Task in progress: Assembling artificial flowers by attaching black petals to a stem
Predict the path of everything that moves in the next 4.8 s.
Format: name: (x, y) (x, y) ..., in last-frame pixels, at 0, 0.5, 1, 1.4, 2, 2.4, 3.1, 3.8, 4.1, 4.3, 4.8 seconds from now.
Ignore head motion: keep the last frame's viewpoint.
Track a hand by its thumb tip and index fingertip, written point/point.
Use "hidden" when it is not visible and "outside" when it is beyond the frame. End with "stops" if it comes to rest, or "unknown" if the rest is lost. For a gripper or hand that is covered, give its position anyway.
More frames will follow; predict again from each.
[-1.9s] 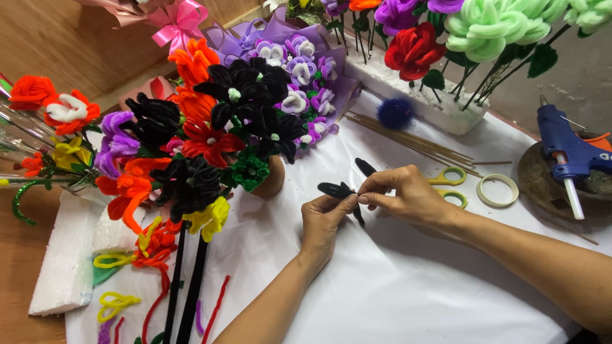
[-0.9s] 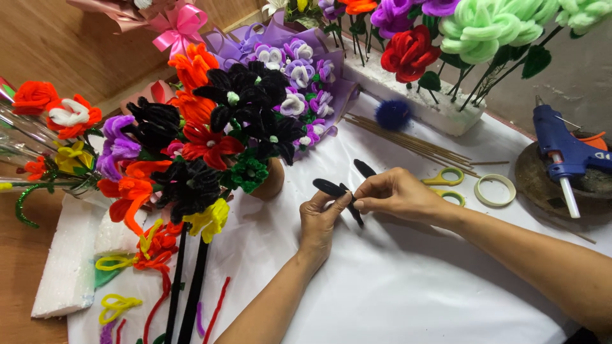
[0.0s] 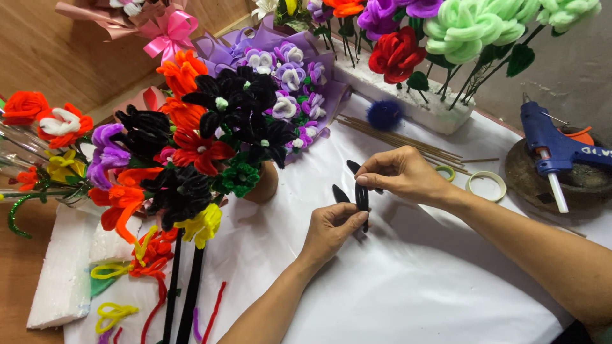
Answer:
black pipe-cleaner petal: (361, 196) (362, 196) (328, 178) (318, 173) (323, 180) (324, 180) (331, 182) stops
black pipe-cleaner petal: (357, 170) (357, 170) (357, 170) (357, 170) (334, 178) (338, 172) (347, 177) (347, 186) (348, 191) (351, 192) (335, 178)
left hand: (371, 215)/(370, 215) (364, 213)/(365, 212) (337, 196)/(337, 194) (331, 188)/(331, 187) (342, 192)/(338, 189) (344, 193)/(339, 187) (351, 199)/(350, 198) (352, 203)/(352, 204) (355, 204)/(353, 208) (355, 206)/(353, 208) (342, 194)/(342, 193)
right hand: (357, 181)/(355, 176) (359, 181)/(358, 182) (375, 176)/(375, 169) (380, 172)/(378, 166) (348, 192)/(343, 181) (344, 191)/(343, 183) (341, 183)/(338, 171) (344, 185)/(343, 181) (345, 182)/(345, 177) (346, 178)/(346, 176) (341, 211)/(344, 189)

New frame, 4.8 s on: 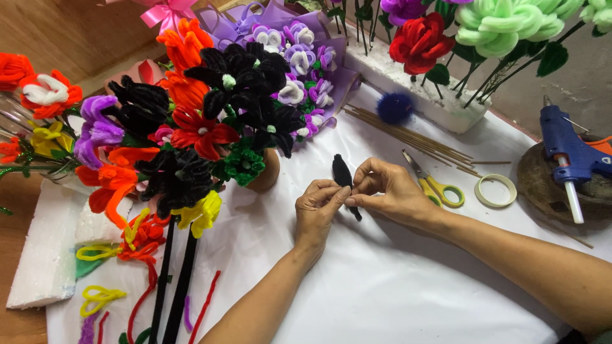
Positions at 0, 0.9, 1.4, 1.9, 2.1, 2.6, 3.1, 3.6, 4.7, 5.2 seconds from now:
black pipe-cleaner petal: (339, 173) (344, 169) (363, 166) (363, 166) (363, 166) (363, 166) (362, 166) (356, 161) (359, 186) (363, 191)
black pipe-cleaner petal: (344, 171) (365, 150) stops
black pipe-cleaner petal: (355, 209) (349, 187) (338, 173) (367, 177) (367, 182) (366, 191) (333, 168) (339, 174) stops
left hand: (349, 188)/(349, 187) (333, 184)/(327, 167) (349, 188)/(349, 186) (364, 200)/(362, 200) (365, 203)/(364, 207) (364, 205)/(363, 210) (344, 185)/(333, 175) (363, 199)/(355, 185) (368, 206)/(367, 213) (369, 206)/(366, 215)
right hand: (348, 206)/(352, 184) (365, 198)/(362, 189) (352, 193)/(353, 180) (352, 190)/(352, 182) (351, 191)/(351, 188) (355, 179)/(352, 175) (373, 173)/(370, 162) (359, 183)/(357, 177) (352, 187)/(352, 178) (359, 173)/(360, 171)

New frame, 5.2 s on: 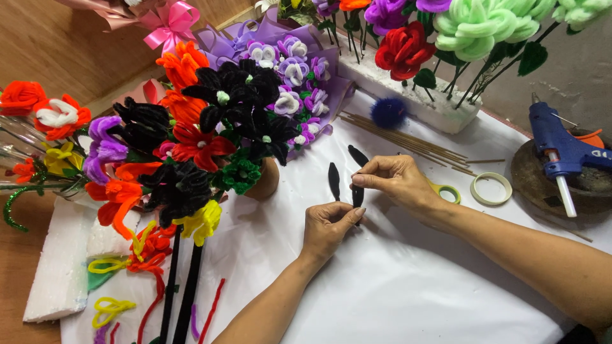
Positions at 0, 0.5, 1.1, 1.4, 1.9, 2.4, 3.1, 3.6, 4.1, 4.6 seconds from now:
black pipe-cleaner petal: (358, 194) (355, 192) (360, 198) (361, 199) (333, 177) (337, 180) (343, 184) stops
black pipe-cleaner petal: (359, 157) (359, 157) (359, 157) (359, 157) (361, 160) (341, 172) (357, 194) (360, 198) (355, 189) (363, 180)
left hand: (365, 208)/(363, 217) (361, 204)/(362, 204) (363, 208)/(366, 211) (366, 210)/(367, 211) (341, 192)/(340, 191) (350, 194)/(346, 183) (358, 205)/(365, 216) (362, 209)/(367, 219) (363, 204)/(365, 215) (340, 190)/(340, 184)
right hand: (352, 177)/(353, 175) (355, 168)/(347, 171) (360, 182)/(353, 184) (360, 181)/(356, 184) (366, 167)/(366, 155) (362, 187)/(356, 172) (359, 177)/(351, 175) (357, 176)/(355, 182) (351, 193)/(348, 189) (365, 167)/(362, 155)

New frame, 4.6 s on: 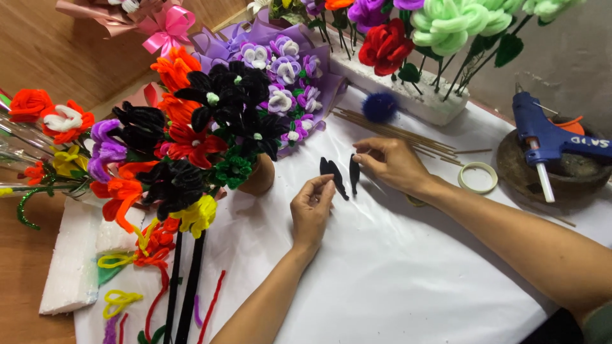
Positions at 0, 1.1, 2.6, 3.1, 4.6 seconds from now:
long black pipe cleaner: hidden hidden (252, 257) (247, 273) (336, 253)
bunch of black pipe cleaners: (192, 287) (204, 263) (235, 260) (239, 263) (188, 291)
left hand: (332, 183)/(332, 177) (258, 254)/(264, 248) (238, 277)/(240, 279) (238, 287)/(241, 279) (350, 215)/(367, 223)
right hand: (356, 160)/(353, 148) (352, 172)/(350, 170) (282, 262)/(264, 253) (272, 249)/(271, 259) (377, 135)/(372, 120)

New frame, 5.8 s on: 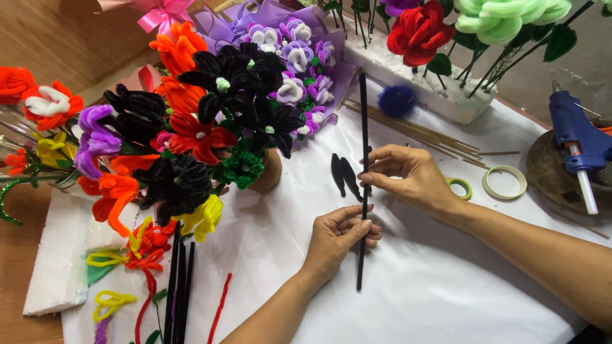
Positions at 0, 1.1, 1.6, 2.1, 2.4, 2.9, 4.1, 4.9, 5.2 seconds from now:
long black pipe cleaner: (365, 182) (362, 201) (326, 171) (336, 167) (339, 168) (331, 161) (374, 185) (378, 179) (360, 176)
left hand: (370, 223)/(373, 208) (355, 213)/(369, 210) (336, 199)/(346, 187) (339, 201)/(350, 185) (343, 203)/(351, 187) (344, 204)/(342, 188) (368, 225)/(368, 227) stops
right hand: (362, 182)/(364, 165) (379, 150)/(372, 144) (347, 231)/(344, 226) (345, 216)/(345, 215) (344, 220)/(346, 219) (350, 205)/(350, 198) (384, 157)/(382, 150) (390, 146)/(394, 142) (392, 145)/(376, 147)

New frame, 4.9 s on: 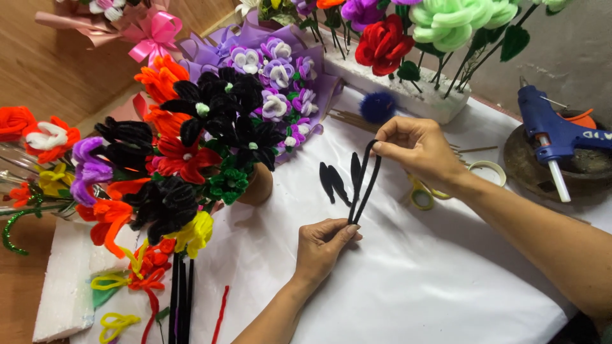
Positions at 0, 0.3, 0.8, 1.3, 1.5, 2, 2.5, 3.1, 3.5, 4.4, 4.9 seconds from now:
black pipe-cleaner petal: (356, 172) (356, 172) (356, 172) (356, 172) (356, 172) (356, 172) (356, 172) (356, 172) (356, 172) (353, 165) (334, 165)
long black pipe cleaner: (363, 182) (347, 180) (367, 193) (372, 202) (372, 200) (372, 200) (373, 203) (351, 189) (351, 202) (340, 221) (341, 220)
left hand: (356, 228)/(358, 228) (355, 227)/(358, 227) (368, 235)/(368, 236) (376, 248)/(374, 253) (376, 247)/(375, 251) (377, 246)/(375, 251) (376, 245)/(374, 250) (365, 230)/(362, 238) (347, 219)/(347, 209) (333, 206)/(336, 206) (334, 206)/(335, 206)
right hand: (371, 149)/(375, 145) (372, 148)/(358, 152) (371, 156)/(364, 159) (376, 162)/(370, 160) (377, 156)/(373, 154) (376, 158)/(369, 150) (379, 157)/(374, 152) (355, 182)/(350, 171) (348, 197)/(350, 195) (363, 190)/(351, 181) (361, 182)/(353, 165)

